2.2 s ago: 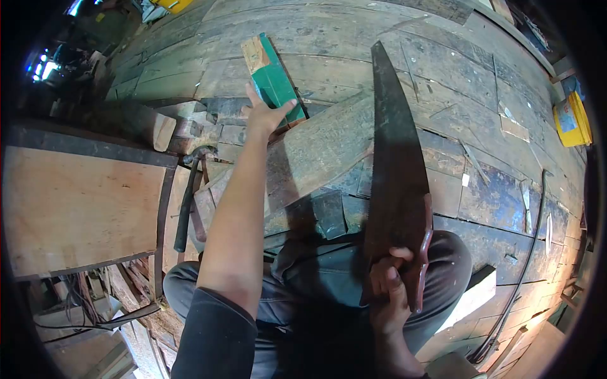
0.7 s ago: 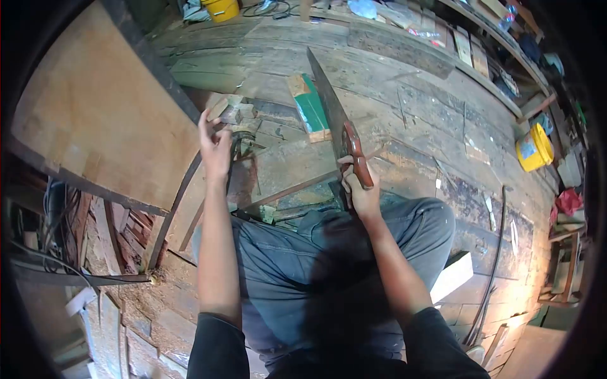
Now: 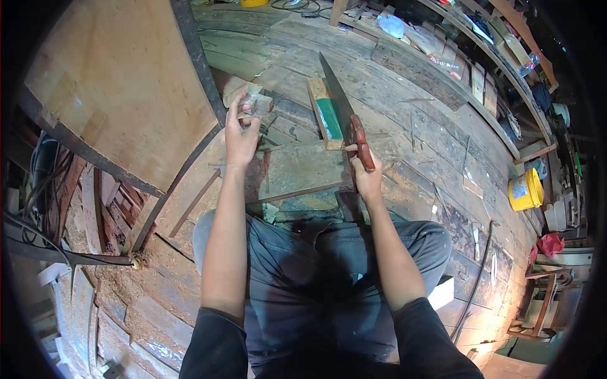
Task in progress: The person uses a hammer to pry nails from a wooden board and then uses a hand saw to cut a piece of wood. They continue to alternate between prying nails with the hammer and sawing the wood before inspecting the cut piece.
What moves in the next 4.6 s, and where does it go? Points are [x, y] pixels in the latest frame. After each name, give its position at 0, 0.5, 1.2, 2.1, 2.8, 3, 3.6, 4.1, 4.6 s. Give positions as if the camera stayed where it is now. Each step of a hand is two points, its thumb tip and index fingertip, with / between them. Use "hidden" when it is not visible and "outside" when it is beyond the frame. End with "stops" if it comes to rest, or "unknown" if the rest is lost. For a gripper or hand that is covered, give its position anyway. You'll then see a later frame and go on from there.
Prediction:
hand saw with red-brown wooden handle: [347, 118] [349, 118] [386, 195] [346, 112] [343, 110] [345, 111] [356, 146] [354, 143] [358, 134]
left hand: [255, 118]/[244, 93] [255, 119]/[247, 94] [256, 118]/[245, 94] [262, 116]/[252, 90] [262, 116]/[252, 90] [262, 118]/[251, 92] [263, 127]/[254, 101] [264, 128]/[257, 101] [276, 134]/[275, 108]
right hand: [353, 160]/[349, 151] [357, 161]/[353, 155] [402, 270]/[397, 257] [362, 152]/[355, 144] [356, 147]/[352, 143] [356, 155]/[353, 153] [365, 197]/[362, 192] [359, 200]/[357, 192] [361, 172]/[360, 170]

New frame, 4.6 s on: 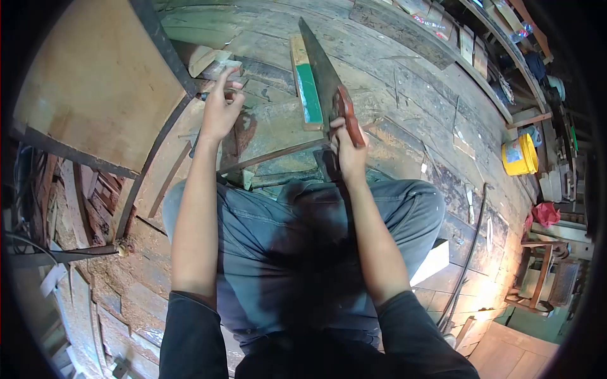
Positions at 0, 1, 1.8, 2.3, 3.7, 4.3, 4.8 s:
hand saw with red-brown wooden handle: [329, 85] [327, 103] [326, 103] [338, 149] [335, 144] [321, 98] [320, 90]
left hand: [240, 94]/[236, 67] [244, 91]/[238, 64] [243, 93]/[238, 66] [247, 92]/[244, 64] [250, 91]/[248, 65] [251, 95]/[248, 69] [253, 95]/[251, 70]
right hand: [336, 126]/[335, 124] [336, 160]/[333, 152] [337, 156]/[334, 149] [350, 218]/[349, 212] [346, 211]/[344, 208] [334, 156]/[332, 154] [335, 136]/[332, 131]

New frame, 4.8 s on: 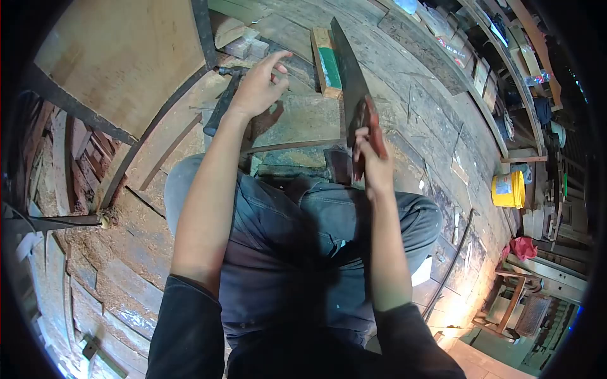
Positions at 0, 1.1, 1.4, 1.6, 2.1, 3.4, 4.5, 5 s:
hand saw with red-brown wooden handle: [356, 93] [361, 63] [347, 62] [350, 60] [350, 59] [358, 98] [424, 119] [426, 135]
right hand: [360, 141]/[358, 135] [368, 112]/[367, 105] [353, 106]/[351, 99] [354, 103]/[353, 96] [356, 101]/[354, 93] [361, 153]/[357, 152] [405, 159]/[412, 155] [402, 156]/[405, 158]

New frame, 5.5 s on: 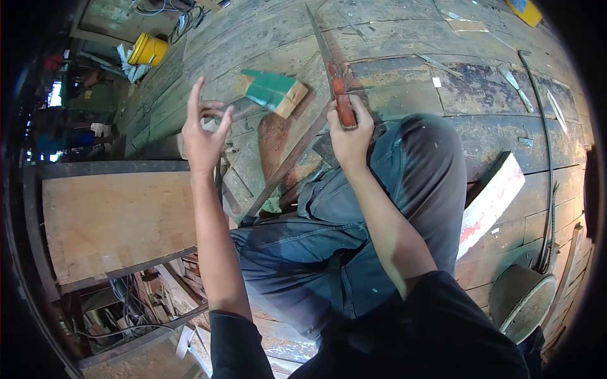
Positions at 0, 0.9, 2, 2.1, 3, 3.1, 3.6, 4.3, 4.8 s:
hand saw with red-brown wooden handle: [329, 64] [337, 60] [326, 67] [326, 68] [330, 57] [327, 58] [305, 80] [299, 83] [258, 95]
green-painted wood block: [272, 92] [275, 89] [246, 140] [247, 140] [178, 96] [181, 108] [228, 127] [186, 161] [179, 169]
left hand: [230, 111]/[202, 80] [280, 100]/[260, 117] [237, 192]/[201, 158] [240, 174]/[202, 141] [176, 114]/[125, 111] [188, 132]/[132, 129] [225, 157]/[182, 148] [188, 169]/[150, 182] [167, 183]/[140, 191]
right hand: [331, 110]/[339, 105] [333, 108]/[343, 102] [330, 113]/[336, 105] [330, 113]/[336, 105] [335, 110]/[340, 101] [335, 112]/[339, 104] [327, 119]/[327, 116] [325, 122]/[324, 119] [302, 141]/[302, 137]

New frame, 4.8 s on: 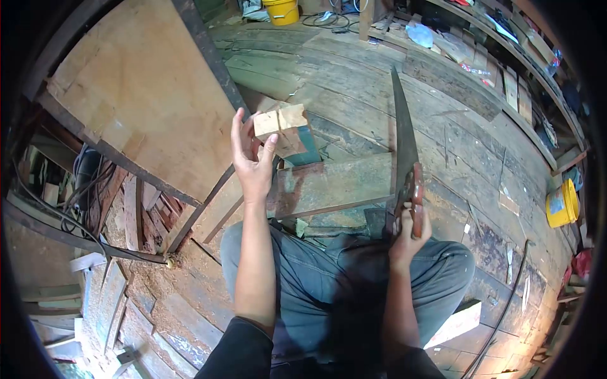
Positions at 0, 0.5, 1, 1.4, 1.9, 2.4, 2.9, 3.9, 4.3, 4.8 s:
hand saw with red-brown wooden handle: [406, 156] [312, 155] [313, 147] [305, 153] [343, 188] [326, 204] [345, 207] [289, 156] [341, 213] [291, 134]
green-painted wood block: [287, 135] [286, 137] [290, 136] [285, 136] [296, 132] [269, 134] [285, 139] [286, 138] [285, 136] [290, 137]
left hand: [276, 135]/[238, 111] [287, 142]/[247, 117] [294, 142]/[255, 113] [282, 136]/[248, 110] [291, 127]/[264, 103] [255, 117]/[231, 103] [278, 127]/[247, 104] [278, 130]/[249, 108] [272, 122]/[243, 104] [283, 131]/[252, 109]
right hand: [406, 211]/[407, 209] [340, 272]/[346, 264] [333, 253]/[341, 244] [324, 249]/[334, 241] [349, 308]/[350, 305] [345, 330]/[347, 329] [353, 337]/[355, 330] [303, 241]/[311, 236] [339, 354]/[345, 345] [309, 221]/[315, 224]

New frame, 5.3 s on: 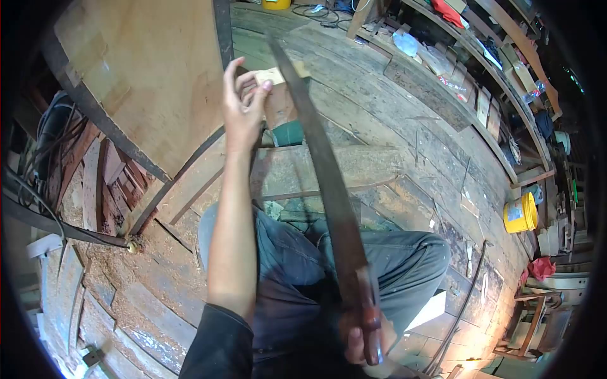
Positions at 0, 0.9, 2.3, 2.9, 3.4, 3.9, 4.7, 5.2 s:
hand saw with red-brown wooden handle: [334, 194] [343, 187] [330, 200] [326, 196] [324, 91] [350, 190] [345, 183] [314, 168]
green-painted wood block: [283, 102] [296, 105] [284, 103] [283, 102] [294, 109] [301, 103] [296, 98] [262, 95]
left hand: [270, 84]/[243, 60] [286, 92]/[258, 64] [274, 82]/[247, 61] [262, 79]/[238, 58] [283, 95]/[264, 66] [294, 89]/[274, 61] [295, 81]/[270, 56] [244, 77]/[224, 60]
right hand: [344, 327]/[347, 320] [352, 328]/[354, 323] [338, 340]/[341, 333] [345, 332]/[350, 326] [324, 158]/[330, 157] [346, 325]/[349, 318] [354, 312]/[354, 312] [348, 292]/[351, 289]

